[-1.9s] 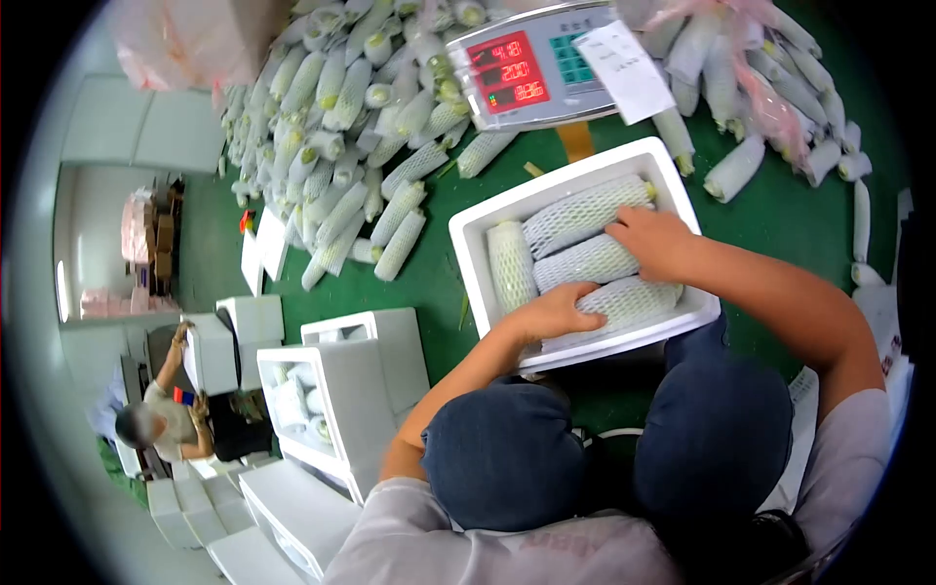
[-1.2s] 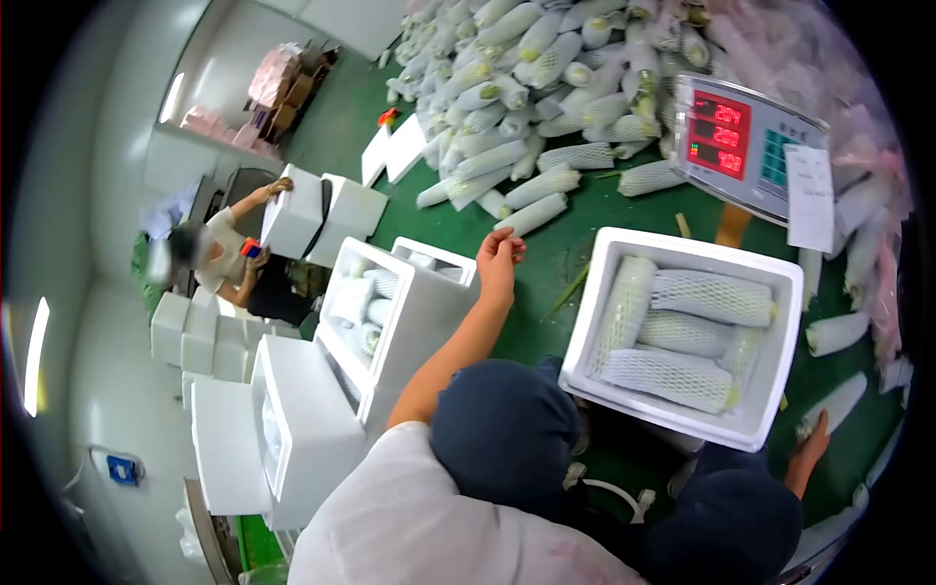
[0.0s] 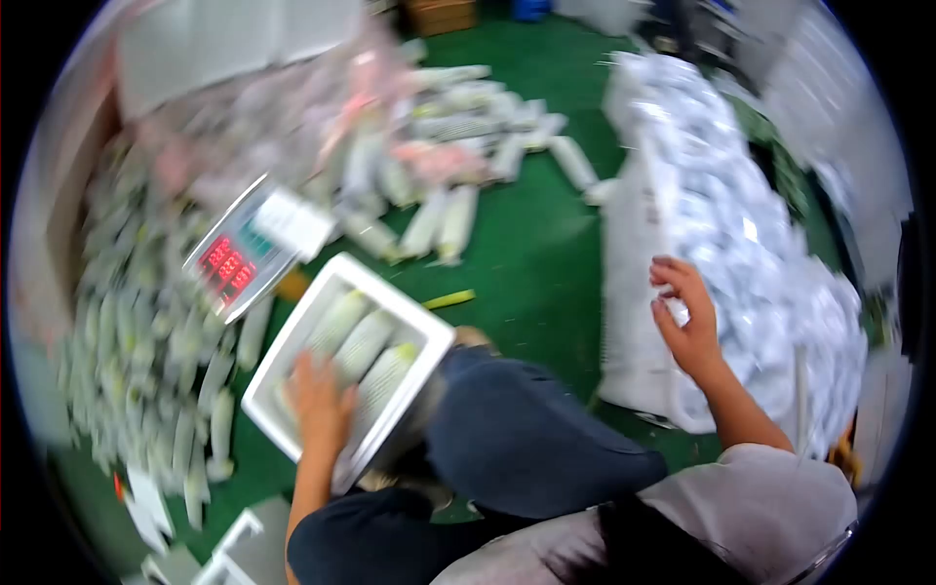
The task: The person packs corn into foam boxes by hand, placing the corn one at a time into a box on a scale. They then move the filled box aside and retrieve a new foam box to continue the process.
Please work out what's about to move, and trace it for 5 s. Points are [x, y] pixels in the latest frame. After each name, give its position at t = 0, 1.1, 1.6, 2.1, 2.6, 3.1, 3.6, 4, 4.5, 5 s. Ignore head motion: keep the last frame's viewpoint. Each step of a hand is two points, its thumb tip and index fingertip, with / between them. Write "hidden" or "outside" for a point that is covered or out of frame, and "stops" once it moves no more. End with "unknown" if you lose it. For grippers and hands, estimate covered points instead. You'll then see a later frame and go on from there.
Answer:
white foam box: [348, 366] [348, 366] [341, 363] [158, 528] outside stops
corn cob in white foam net: [333, 329] [294, 394] hidden hidden hidden hidden hidden hidden hidden hidden
white ice pack: hidden [536, 219] [322, 369] [144, 487] [172, 578] outside stops
pink plastic bag of foam boxes: [263, 124] [263, 124] [263, 124] [263, 124] [263, 124] [263, 124] [263, 124] [247, 80] [255, 50] [313, 71]
left hand: [348, 392]/[326, 358] [310, 502]/[342, 505] [316, 438]/[311, 426] outside unknown
right hand: [666, 299]/[661, 268] [588, 210]/[572, 194] [416, 309]/[414, 303] [180, 525]/[184, 500] [455, 366]/[407, 306] [632, 190]/[630, 166] [604, 199]/[604, 167] [381, 87]/[409, 69] [436, 2]/[424, 2] [467, 163]/[492, 139]

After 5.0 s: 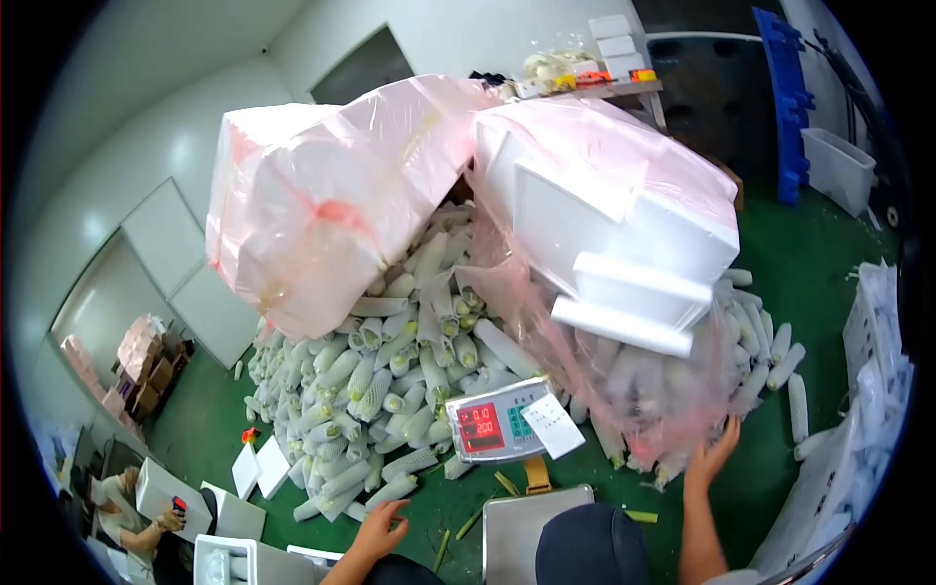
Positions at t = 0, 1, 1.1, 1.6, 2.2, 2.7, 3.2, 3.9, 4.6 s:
pair of white foam lids: [632, 304] [586, 368] [518, 409] [282, 487] [246, 454] stops
stack of white foam lids: hidden hidden hidden hidden [561, 236] [563, 232] [527, 363] [472, 409] [437, 446]
white foam lid: hidden hidden hidden hidden hidden hidden hidden [568, 227] [655, 295]
left hand: [408, 524]/[408, 504] [574, 422]/[570, 409] [522, 496]/[468, 445] [293, 551]/[265, 536] [401, 452]/[407, 441] [633, 497]/[640, 481] [562, 426]/[551, 412] [438, 482]/[442, 468] [445, 500]/[455, 486]
right hand: [705, 432]/[733, 415] [618, 472]/[637, 429] [565, 558]/[584, 497] outside/[370, 572] [679, 309]/[705, 268] [601, 215]/[610, 170] [596, 437]/[590, 425] [555, 180]/[570, 179] [690, 353]/[692, 350]

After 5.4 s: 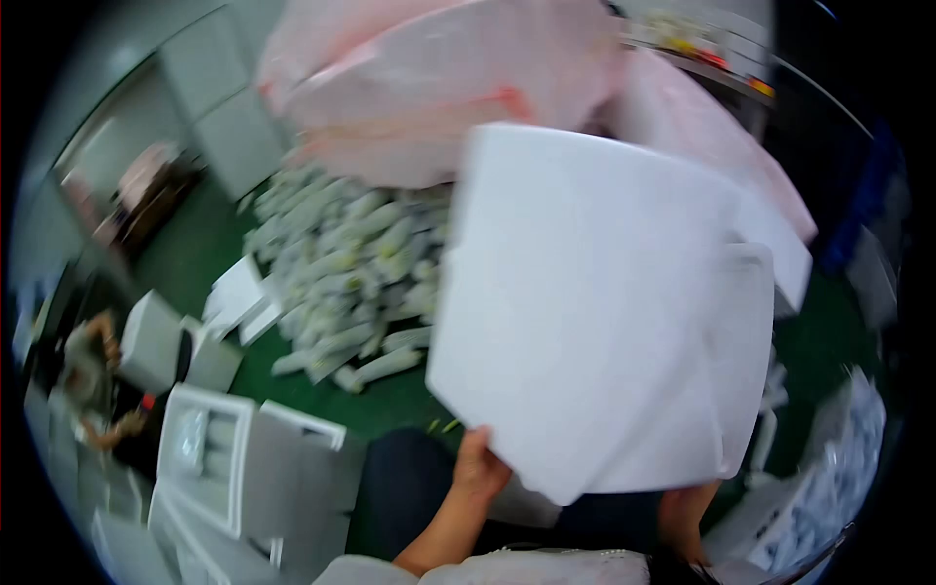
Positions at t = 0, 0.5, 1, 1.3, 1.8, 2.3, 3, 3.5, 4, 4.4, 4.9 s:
pink plastic bag of foam boxes: [709, 139] [709, 139] [709, 139] [709, 139] [709, 139] [709, 139] [709, 139] [709, 139] [709, 139] [729, 330] [725, 353]
stack of white foam lids: [585, 307] [453, 368] [379, 322] [269, 304] [236, 290] stops
white foam box: [775, 256] [775, 256] [775, 256] [775, 256] [775, 256] [737, 361] [541, 401] [529, 467] stops
white foam box: hidden hidden hidden hidden [859, 241] [859, 241] [859, 241] [859, 241] [737, 385] [617, 280] [390, 381]
left hand: [486, 429]/[497, 401] [389, 498]/[382, 457] [347, 446]/[375, 420] [273, 393]/[286, 375] [474, 338]/[481, 330] [467, 384]/[471, 374] [534, 515]/[565, 496] [562, 534]/[586, 505] [682, 401]/[685, 403] [556, 371]/[577, 343] [361, 421]/[356, 408]
right hand: [708, 451]/[713, 430] [613, 367]/[606, 344] [611, 378]/[595, 345] [669, 426]/[660, 413] [771, 276]/[789, 259] [738, 396]/[760, 374] [672, 473]/[668, 470] [656, 435]/[661, 417] [634, 468]/[649, 451] [725, 377]/[736, 360] [719, 427]/[710, 426]

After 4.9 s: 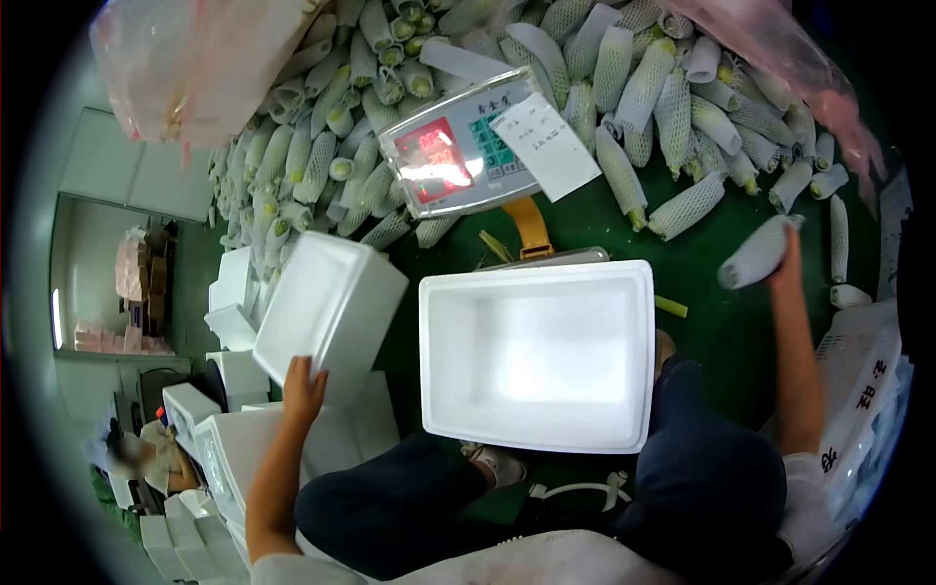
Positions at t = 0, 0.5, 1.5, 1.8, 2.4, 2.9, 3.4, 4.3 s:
white foam box: [329, 312] [362, 296] stops
corn cob in white foam net: [759, 253] [549, 260] [583, 350] stops
corn cob in white foam net: [620, 175] [631, 173] [656, 168] [580, 294] [571, 330] [566, 326] [569, 324] [574, 319]
corn cob in white foam net: [687, 206] [687, 206] [687, 206] [687, 206] [696, 194] [652, 272] [592, 274] [538, 293]
left hand: [322, 371]/[310, 361] [506, 388]/[519, 263] [594, 312]/[575, 248] [578, 355]/[568, 261] [572, 385]/[581, 334] [567, 339]/[555, 315] [608, 340]/[583, 266] [444, 63]/[475, 22]
right hand: [787, 223]/[773, 222] [539, 300]/[519, 176] [664, 214]/[678, 176] [691, 232]/[686, 198] [688, 205]/[699, 178] [657, 290]/[643, 244] [630, 299]/[626, 223] [562, 150]/[570, 133]

